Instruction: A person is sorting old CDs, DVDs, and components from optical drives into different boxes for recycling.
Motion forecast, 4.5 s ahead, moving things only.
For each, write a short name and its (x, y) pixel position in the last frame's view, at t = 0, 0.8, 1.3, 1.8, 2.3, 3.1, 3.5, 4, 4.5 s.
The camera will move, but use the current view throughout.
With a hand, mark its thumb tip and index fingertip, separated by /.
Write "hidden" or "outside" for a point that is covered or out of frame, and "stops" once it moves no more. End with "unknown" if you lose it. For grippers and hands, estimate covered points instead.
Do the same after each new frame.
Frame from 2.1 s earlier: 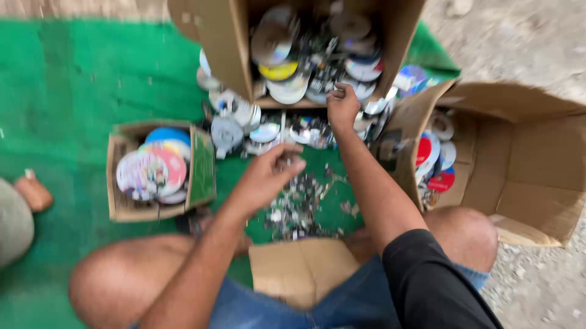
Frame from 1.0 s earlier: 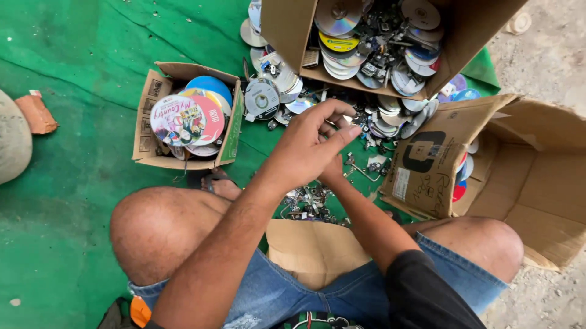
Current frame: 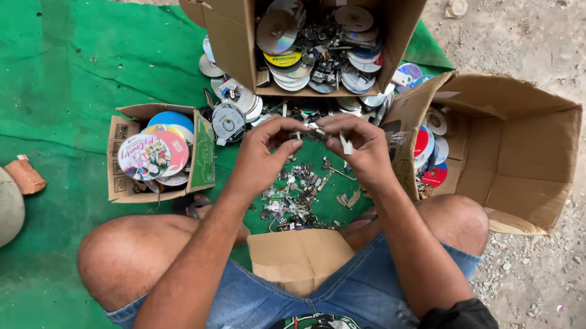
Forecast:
dark drive component with white ribbon: (316, 132) (383, 116) (424, 135) hidden hidden hidden hidden hidden hidden
black optical pickup block: hidden hidden hidden hidden hidden (299, 179) (300, 163) (301, 117) (310, 136)
left hand: (297, 140)/(305, 126) (316, 158)/(309, 128) (311, 160)/(310, 151) (324, 163)/(324, 147) (290, 139)/(289, 124) (281, 168)/(275, 141) (285, 161)/(277, 134) (293, 124)/(291, 104) (300, 134)/(312, 130)
right hand: (324, 140)/(327, 126) (397, 119)/(401, 100) (439, 132)/(435, 126) (396, 106)/(393, 106) (301, 198)/(306, 181) (294, 192)/(299, 181) (292, 189)/(299, 176) (316, 123)/(308, 104) (313, 143)/(319, 118)

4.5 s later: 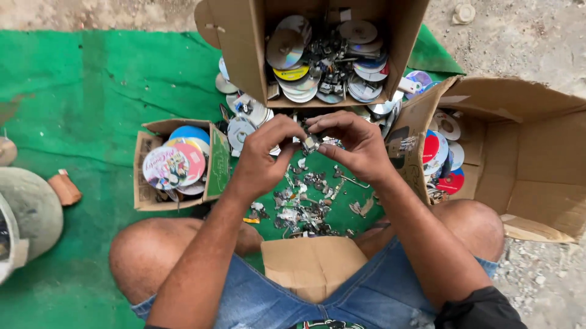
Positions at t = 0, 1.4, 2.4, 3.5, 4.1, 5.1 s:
black optical pickup block: (310, 143) (328, 68) hidden hidden hidden hidden
bent metal rod: hidden hidden hidden (306, 132) (320, 67) hidden
left hand: (301, 141)/(311, 136) (248, 112)/(242, 114) (241, 117)/(228, 126) (279, 136)/(295, 139) (290, 134)/(284, 114) (270, 122)/(265, 111)
right hand: (314, 149)/(318, 125) (320, 68)/(331, 60) (299, 173)/(300, 171) (320, 132)/(317, 132) (332, 90)/(333, 87) (290, 243)/(281, 239)

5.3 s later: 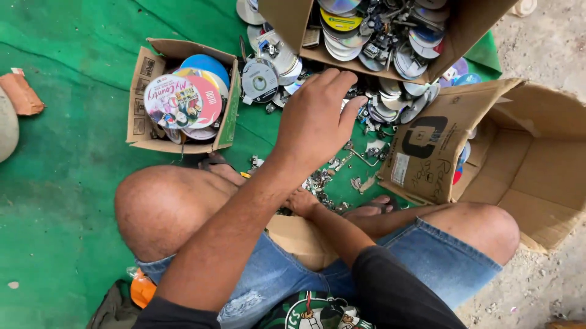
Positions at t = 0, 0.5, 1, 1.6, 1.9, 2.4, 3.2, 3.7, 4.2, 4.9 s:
U-shaped metal hook: hidden hidden (355, 110) (399, 114) (378, 75) outside hidden hidden hidden hidden
left hand: (359, 101)/(353, 85) (360, 107)/(354, 90) (352, 117)/(348, 92) (382, 107)/(394, 105) (354, 95)/(356, 82) (352, 100)/(350, 87) (359, 95)/(357, 82) (367, 99)/(360, 90) (375, 106)/(364, 98) (371, 104)/(363, 92)
right hand: (281, 205)/(277, 200) (313, 176)/(312, 171) (350, 128)/(361, 105) (401, 103)/(418, 92) (373, 101)/(386, 80) (406, 6)/(417, 5) (293, 200)/(285, 195) (295, 206)/(294, 203) (311, 205)/(302, 199) (346, 152)/(344, 136)

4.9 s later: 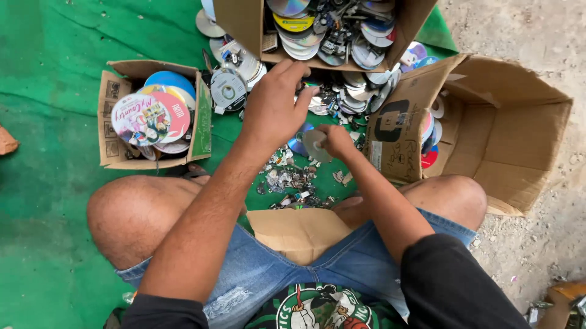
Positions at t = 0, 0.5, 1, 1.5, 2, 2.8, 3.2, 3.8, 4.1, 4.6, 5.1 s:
plain silver disc: (317, 145) (343, 96) (357, 87) (447, 118) (424, 120) stops
white-labelled disc with purple underside: (299, 140) (299, 140) (299, 140) (299, 140) (299, 140) (310, 107) (367, 69) (337, 72) (306, 34) outside outside
left hand: (317, 89)/(308, 78) (320, 94)/(326, 87) (328, 89)/(327, 79) (322, 103)/(318, 105) (315, 94)/(310, 95) (301, 76)/(295, 71) (325, 97)/(324, 70) (288, 74)/(282, 54) (238, 39)/(235, 33) (246, 31)/(244, 28) (265, 38)/(265, 38)
right hand: (320, 145)/(315, 130) (355, 99)/(365, 91) (386, 89)/(396, 78) (471, 121)/(471, 110) (415, 94)/(422, 87) (318, 119)/(318, 123) (384, 92)/(376, 79) (350, 90)/(347, 82) (315, 47)/(316, 47) (301, 97)/(302, 97) (286, 165)/(288, 153)

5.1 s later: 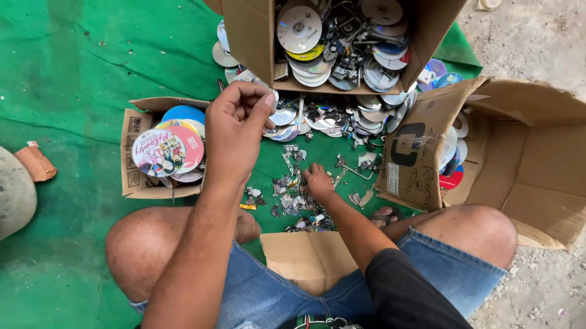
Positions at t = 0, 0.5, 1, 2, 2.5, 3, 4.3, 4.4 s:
small round metal part: hidden (314, 152) (335, 146) (353, 130) (371, 40) hidden hidden hidden
left hand: (270, 94)/(271, 93) (295, 108)/(294, 103) (325, 148)/(330, 144) (326, 136)/(323, 124) (299, 118)/(297, 115) (297, 109)/(298, 106) (320, 144)/(322, 128) (324, 141)/(329, 130)
right hand: (302, 189)/(304, 178) (307, 157)/(308, 150) (346, 149)/(335, 135) (353, 130)/(354, 112) (360, 41)/(367, 32) (291, 186)/(286, 173) (330, 154)/(332, 159) (337, 146)/(343, 158)

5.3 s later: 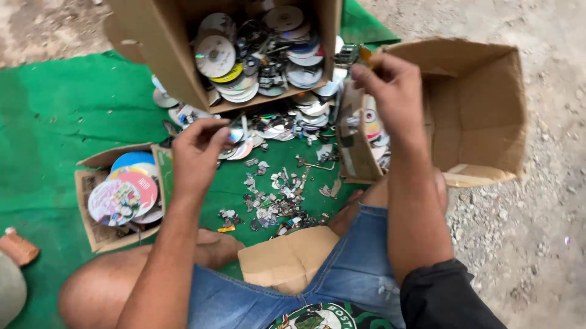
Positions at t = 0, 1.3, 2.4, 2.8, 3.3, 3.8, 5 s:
silver optical pickup assembly: hidden hidden (260, 152) (247, 138) (250, 133) (252, 122) (250, 66)
left hand: (229, 131)/(228, 121) (217, 124)/(216, 118) (219, 131)/(217, 126) (237, 135)/(238, 129) (235, 129)/(239, 122) (240, 126)/(235, 116) (159, 108)/(156, 102)
right hand: (352, 67)/(357, 71) (280, 201)/(278, 200) (257, 164)/(250, 152) (252, 148)/(252, 125) (259, 136)/(258, 113) (257, 132)/(264, 117) (243, 75)/(251, 62)

